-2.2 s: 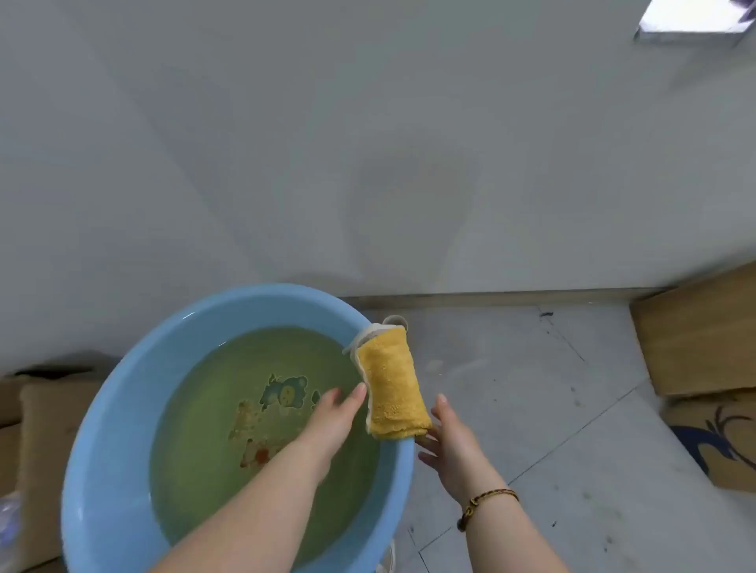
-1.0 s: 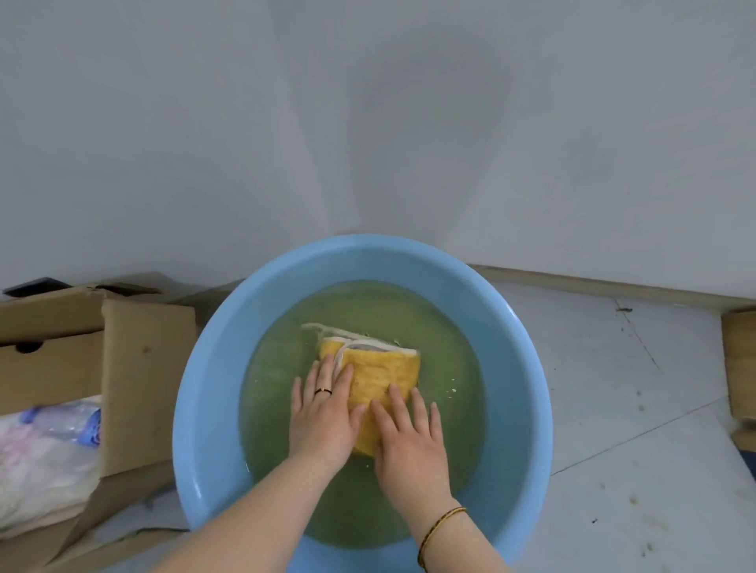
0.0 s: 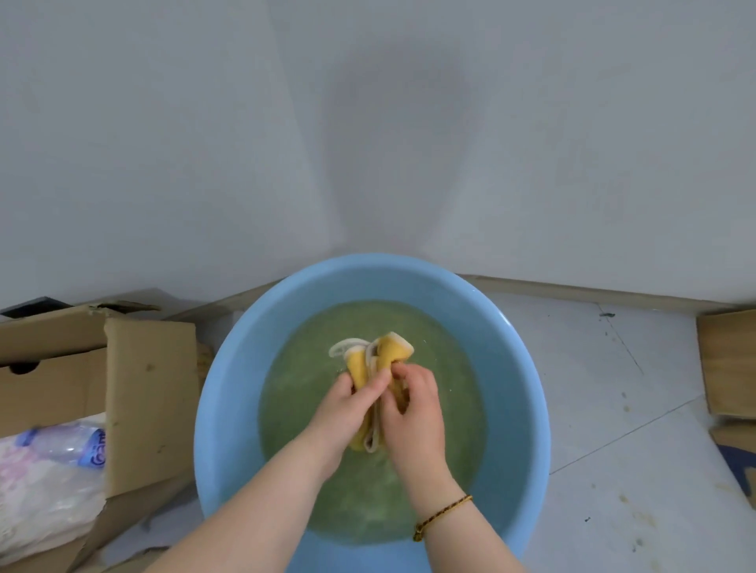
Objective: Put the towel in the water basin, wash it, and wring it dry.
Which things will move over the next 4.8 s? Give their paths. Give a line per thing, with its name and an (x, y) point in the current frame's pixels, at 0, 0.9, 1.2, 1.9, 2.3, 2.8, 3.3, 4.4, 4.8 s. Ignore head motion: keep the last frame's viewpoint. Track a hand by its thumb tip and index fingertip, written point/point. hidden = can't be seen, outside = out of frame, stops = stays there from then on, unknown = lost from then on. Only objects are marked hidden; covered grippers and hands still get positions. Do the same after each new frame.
yellow towel with white trim: (376, 380) (378, 379) (394, 357) (381, 420) (389, 415) (385, 401) (374, 354) (385, 344) (594, 396)
left hand: (387, 369)/(392, 366) (398, 333)/(377, 353) (364, 283)/(420, 323) (386, 411)/(407, 369) (370, 398)/(381, 375) (399, 411)/(355, 343) (390, 294)/(380, 282) (335, 249)/(351, 270) (499, 311)/(509, 303)
right hand: (383, 382)/(378, 364) (396, 418)/(392, 403) (369, 391)/(388, 361) (431, 414)/(414, 393) (407, 417)/(396, 411) (420, 455)/(421, 421) (372, 379)/(377, 370) (401, 388)/(440, 352) (658, 404)/(662, 377)

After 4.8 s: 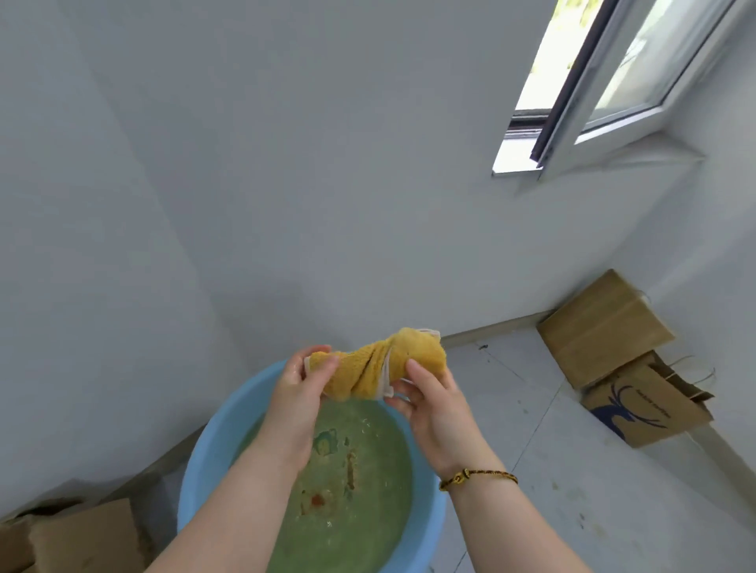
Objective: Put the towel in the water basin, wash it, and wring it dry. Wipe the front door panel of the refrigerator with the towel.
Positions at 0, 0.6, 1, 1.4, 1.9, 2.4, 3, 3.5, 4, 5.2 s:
yellow towel with white trim: (376, 367) outside hidden hidden hidden hidden hidden hidden hidden hidden
left hand: (334, 350)/(334, 346) outside unknown
right hand: (395, 361)/(393, 352) outside unknown

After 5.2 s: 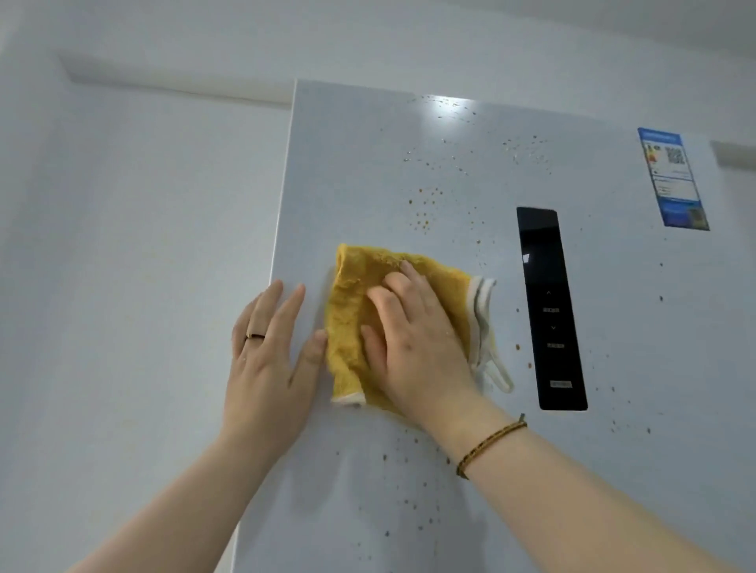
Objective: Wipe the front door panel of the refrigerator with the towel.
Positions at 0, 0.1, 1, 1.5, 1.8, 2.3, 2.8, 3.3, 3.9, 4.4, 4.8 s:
yellow towel with white trim: (404, 331) (401, 337) (387, 117) (395, 119) (334, 197) (383, 226) (436, 200) (440, 215) (527, 198) (575, 162) (543, 167)
left hand: (326, 332)/(299, 275) (321, 334)/(294, 274) (307, 344)/(284, 279) (308, 348)/(286, 283) (309, 340)/(287, 296) (343, 345)/(308, 288) (428, 321)/(391, 267) (440, 325)/(387, 270) (432, 318)/(391, 266) (426, 310)/(403, 263) (508, 290)/(462, 239)
right hand: (363, 316)/(371, 289) (356, 330)/(364, 296) (327, 101)/(374, 65) (338, 110)/(365, 77) (287, 209)/(276, 155) (348, 244)/(329, 185) (402, 220)/(383, 167) (403, 227)/(388, 170) (476, 203)/(475, 153) (524, 160)/(531, 120) (506, 166)/(499, 123)

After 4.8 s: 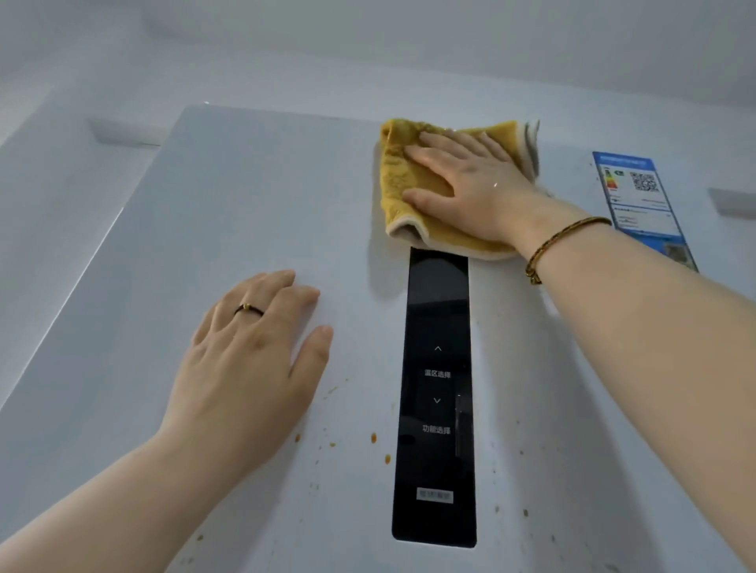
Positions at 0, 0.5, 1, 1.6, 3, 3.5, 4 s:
yellow towel with white trim: (458, 187) (488, 193) (604, 229) (559, 356) (549, 302) (634, 341) (708, 283)
left hand: (319, 332)/(320, 266) (358, 345)/(318, 275) (386, 352)/(317, 265) (392, 388)/(322, 274) (364, 345)/(312, 292) outside/(500, 490) (608, 572)/(503, 486)
right hand: (404, 183)/(404, 138) (437, 182)/(440, 136) (533, 199)/(553, 160) (499, 375)/(465, 293) (506, 336)/(465, 257) (599, 381)/(545, 303) (662, 299)/(613, 229)

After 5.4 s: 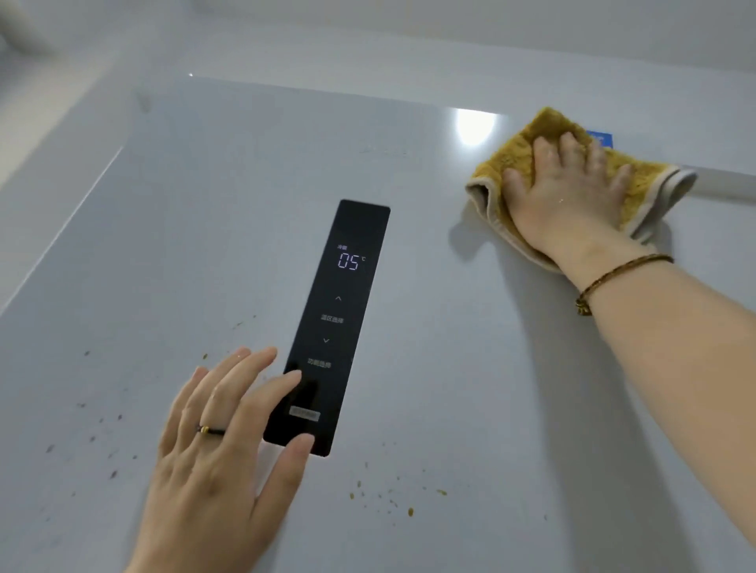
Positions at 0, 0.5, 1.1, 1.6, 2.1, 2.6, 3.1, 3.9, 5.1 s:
yellow towel with white trim: (569, 193) (387, 162) (450, 166) (529, 228) (514, 347) (521, 401) (556, 434) (620, 539) (691, 548)
right hand: (510, 168)/(542, 135) (330, 161)/(336, 115) (389, 154)/(410, 116) (447, 203)/(487, 164) (430, 331)/(472, 272) (442, 396)/(475, 332) (480, 412)/(513, 356) (534, 535)/(528, 436) (619, 497)/(646, 433)

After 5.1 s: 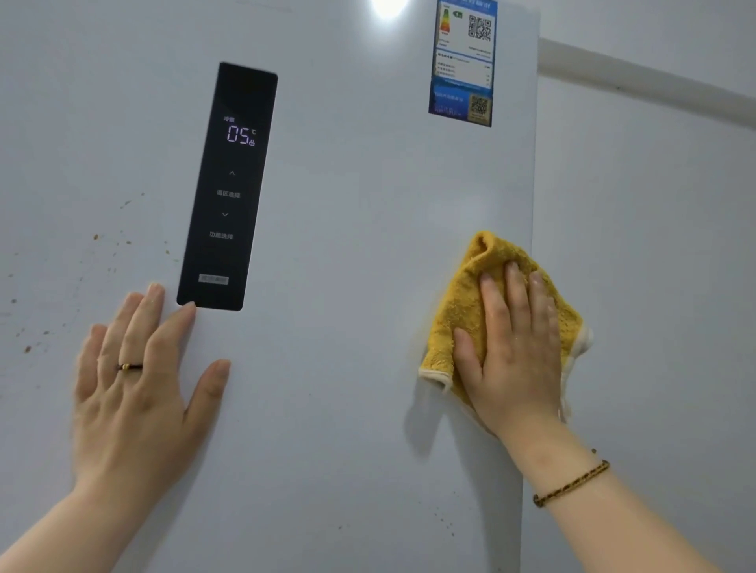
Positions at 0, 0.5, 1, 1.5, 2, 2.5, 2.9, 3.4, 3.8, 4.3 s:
yellow towel with white trim: (503, 333) (446, 365) (347, 379) (227, 376) (115, 379) (92, 303) (51, 272) (36, 287) outside outside
left hand: (229, 353)/(189, 300) (217, 355)/(186, 301) (193, 350)/(180, 299) outside outside outside outside outside outside outside
right hand: (463, 309)/(491, 270) (387, 370)/(403, 310) (287, 386)/(304, 322) (139, 386)/(182, 318) (28, 386)/(94, 311) (25, 317)/(56, 239) outside/(4, 203) outside outside outside

